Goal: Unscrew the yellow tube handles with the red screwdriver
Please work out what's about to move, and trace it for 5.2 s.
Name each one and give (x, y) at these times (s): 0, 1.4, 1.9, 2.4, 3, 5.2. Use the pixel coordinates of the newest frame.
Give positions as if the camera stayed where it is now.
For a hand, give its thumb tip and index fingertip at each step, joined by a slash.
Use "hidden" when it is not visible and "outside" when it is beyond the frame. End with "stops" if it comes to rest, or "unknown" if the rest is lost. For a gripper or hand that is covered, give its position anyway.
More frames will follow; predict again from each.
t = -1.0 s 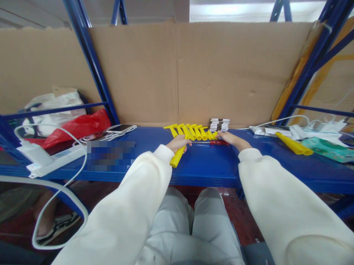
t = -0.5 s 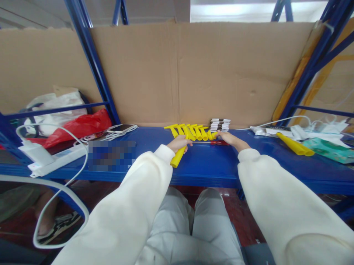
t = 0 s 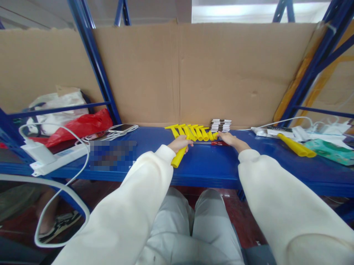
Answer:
yellow T-shaped tube handle: (179, 155) (206, 144) (215, 142) (190, 134) (190, 139) (189, 141)
gray metal scraper blade: hidden (223, 133) hidden hidden hidden (232, 137)
left hand: (192, 142)/(192, 144) (216, 136)/(218, 134) (224, 133)/(226, 132) (200, 127)/(198, 119) (193, 138)/(199, 132) (192, 140)/(200, 136)
right hand: (217, 131)/(216, 136) (231, 126)/(223, 131) unknown

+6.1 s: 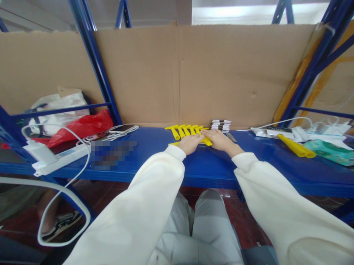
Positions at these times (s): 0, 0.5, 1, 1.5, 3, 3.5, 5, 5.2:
left hand: (197, 141)/(202, 137) (198, 142)/(203, 140) (198, 142)/(205, 139) (197, 142)/(204, 138) (196, 142)/(202, 139) (196, 142)/(202, 140) (195, 139)/(202, 128) (195, 141)/(204, 126)
right hand: (208, 140)/(198, 132) (207, 138)/(200, 136) (209, 140)/(202, 135) (212, 138)/(204, 138) (212, 136)/(211, 135) (214, 136)/(213, 135) (201, 133)/(206, 137) (199, 136)/(203, 139)

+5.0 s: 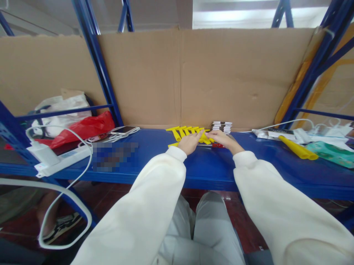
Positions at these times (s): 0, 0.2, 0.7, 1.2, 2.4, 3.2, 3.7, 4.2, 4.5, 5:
yellow T-shaped tube handle: (192, 141) (196, 140) (209, 135) (211, 132) (169, 134) stops
left hand: (196, 140)/(203, 130) (196, 142)/(205, 128) (198, 142)/(203, 129) (199, 139)/(202, 130) (175, 139)/(174, 135) (177, 139)/(176, 136) (174, 139)/(175, 136) (177, 138)/(177, 136) (176, 139)/(177, 138) (176, 137)/(176, 134)
right hand: (202, 135)/(207, 138) (200, 137)/(205, 140) (222, 126)/(223, 127) (229, 124)/(229, 124) (222, 126)/(224, 128) stops

